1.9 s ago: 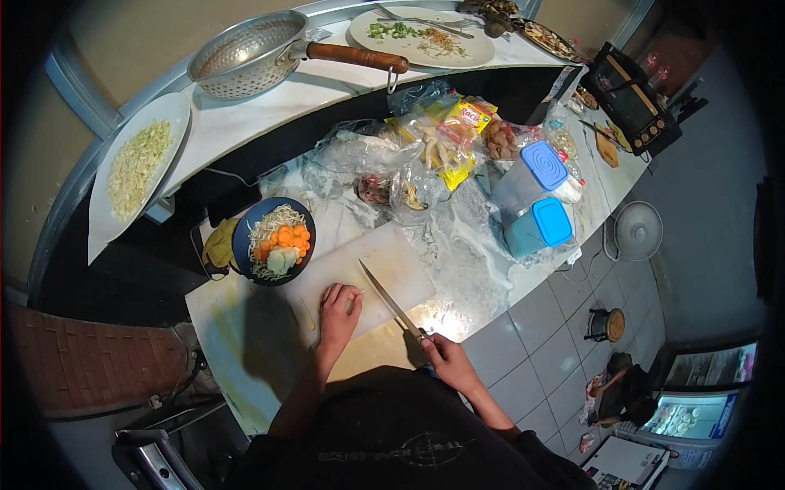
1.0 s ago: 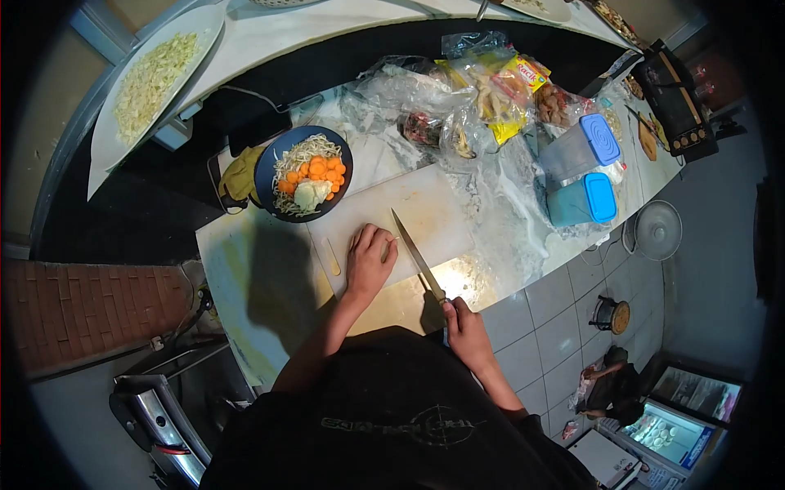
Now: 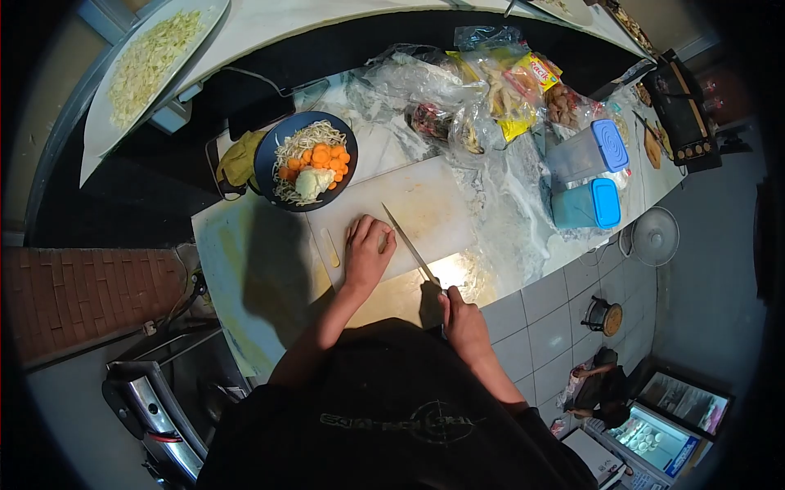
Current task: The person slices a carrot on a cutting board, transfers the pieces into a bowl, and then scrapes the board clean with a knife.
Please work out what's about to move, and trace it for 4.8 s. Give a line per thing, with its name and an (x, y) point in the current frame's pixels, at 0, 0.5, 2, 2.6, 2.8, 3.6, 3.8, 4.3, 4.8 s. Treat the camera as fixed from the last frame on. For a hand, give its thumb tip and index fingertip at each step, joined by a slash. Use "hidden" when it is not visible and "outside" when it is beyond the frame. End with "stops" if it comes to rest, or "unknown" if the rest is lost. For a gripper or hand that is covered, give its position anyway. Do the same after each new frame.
long kitchen knife: (417, 257) (420, 252) (458, 256) (429, 260) (428, 258) (432, 257) (428, 254) (426, 255) (423, 265)
thin white bean sprout: hidden hidden (379, 236) (293, 195) (301, 194) hidden hidden hidden hidden
left hand: (390, 232)/(385, 231) (375, 233)/(373, 229) (376, 240)/(373, 235) (293, 193)/(290, 188) (299, 196)/(294, 190) (300, 146)/(296, 143) (299, 145)/(296, 136) (313, 172)/(307, 160) (371, 234)/(366, 223)
right hand: (440, 294)/(448, 297) (449, 289)/(462, 291) (475, 304)/(474, 304) (453, 303)/(453, 303) (452, 301)/(453, 302) (455, 302)/(455, 301) (454, 298)/(454, 302) (452, 300)/(452, 300) (447, 306)/(449, 311)

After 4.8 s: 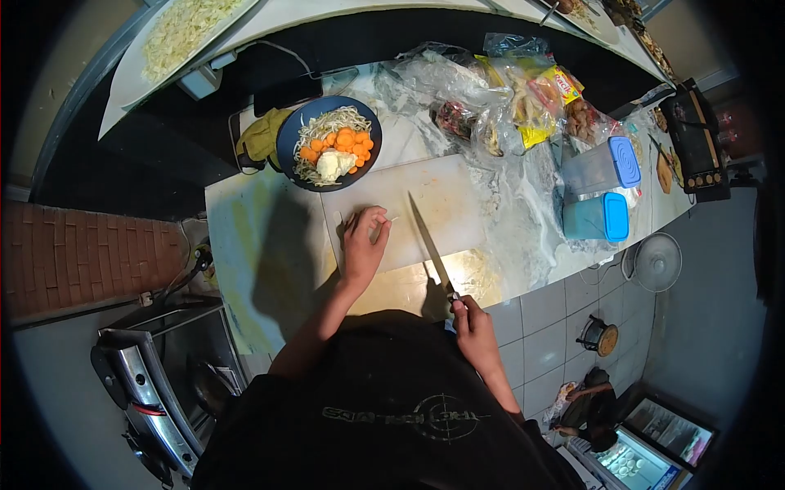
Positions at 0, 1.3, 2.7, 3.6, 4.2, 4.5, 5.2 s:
long kitchen knife: (435, 257) (427, 250) (441, 239) (442, 242) (435, 250) (426, 251) (428, 254)
left hand: (386, 222)/(383, 210) (377, 220)/(374, 209) (323, 125)/(321, 118) (323, 140)/(320, 139) (390, 201)/(390, 193) (394, 218)/(389, 209) (395, 215)/(393, 212)
right hand: (455, 299)/(456, 305) (452, 289)/(463, 291) (460, 279)/(459, 288) (460, 281)/(461, 287) (454, 289)/(455, 298) stops

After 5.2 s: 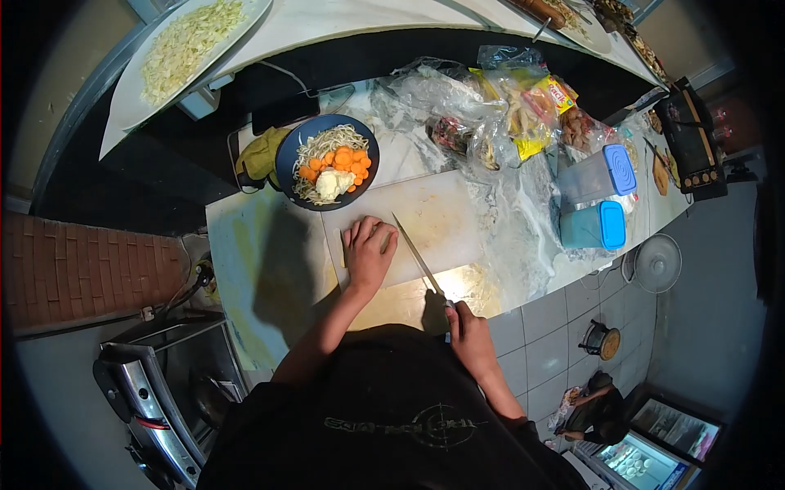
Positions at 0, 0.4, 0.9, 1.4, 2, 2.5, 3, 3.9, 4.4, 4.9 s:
long kitchen knife: (427, 269) (430, 267) (463, 252) (477, 249) (461, 251) (448, 249) (440, 266) (430, 277) (429, 277) (442, 269)
thin white bean sprout: hidden hidden (393, 233) (315, 177) hidden hidden hidden hidden hidden hidden
thin white bean sprout: hidden hidden hidden hidden hidden (316, 152) (396, 223) (394, 231) (395, 234) (383, 236)
left hand: (394, 232)/(392, 229) (393, 231)/(391, 228) (389, 234)/(386, 230) (313, 173)/(309, 175) (317, 142)/(315, 137) (319, 155)/(325, 150) (397, 226)/(396, 222) (395, 236)/(396, 231) (397, 237)/(396, 231) (386, 238)/(383, 229)
right hand: (449, 306)/(454, 313) (455, 303)/(465, 307) (480, 292)/(478, 298) (492, 289)/(488, 303) (476, 290)/(474, 295) (469, 289)/(466, 295) (461, 306)/(461, 312) (452, 316)/(456, 321) (448, 319)/(458, 323) (462, 305)/(467, 312)

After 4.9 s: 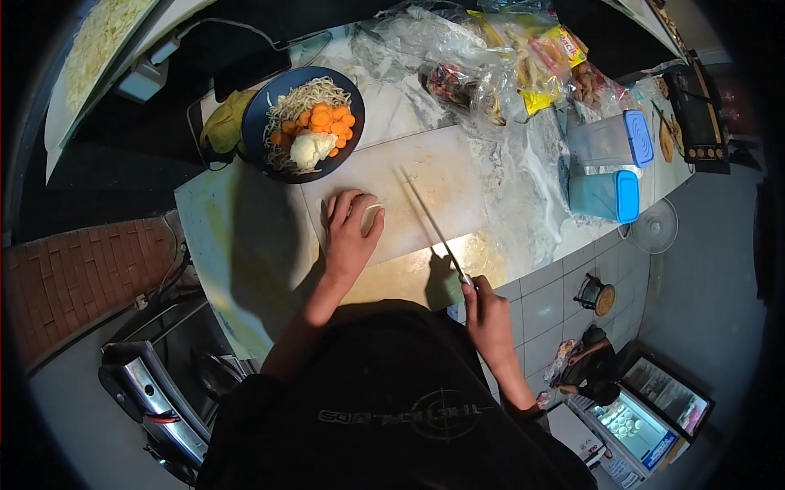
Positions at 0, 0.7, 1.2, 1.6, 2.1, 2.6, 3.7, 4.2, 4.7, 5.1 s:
long kitchen knife: (444, 241) (435, 238) (459, 227) (457, 219) (447, 220) (447, 220) (438, 229) stops
thin white bean sprout: hidden hidden hidden hidden (274, 106) hidden (396, 190) stops
left hand: (378, 208)/(374, 199) (328, 180)/(331, 169) (271, 151)/(271, 143) (288, 106)/(283, 99) (277, 104)/(277, 101) (322, 161)/(320, 155) (394, 196)/(394, 183) (403, 209)/(402, 198) stops
right hand: (467, 283)/(473, 290) (459, 279)/(460, 283) (481, 271)/(477, 276) (480, 266)/(476, 276) (471, 266)/(468, 273) (473, 266)/(470, 270) (464, 273)/(464, 278) (463, 269)/(467, 271) stops

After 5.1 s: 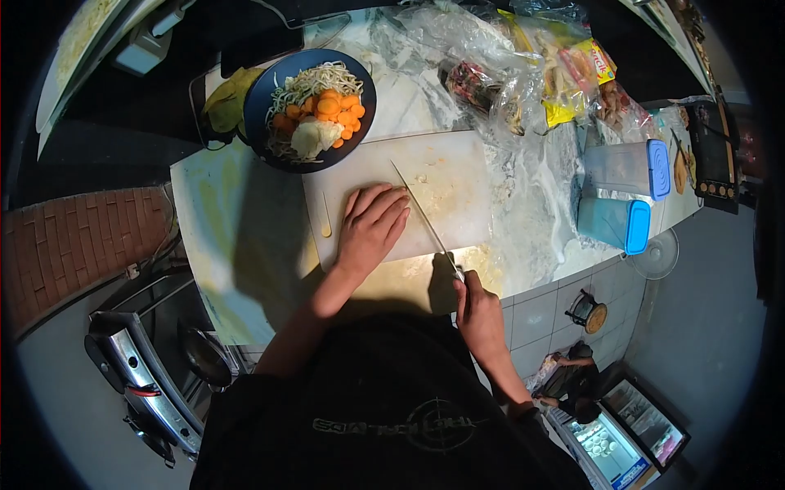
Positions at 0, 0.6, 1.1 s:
left hand: (406, 211)/(405, 197) (398, 205)/(396, 193) (400, 190)/(396, 187)
right hand: (457, 281)/(465, 283) (463, 274)/(473, 277) (473, 279)/(477, 286)

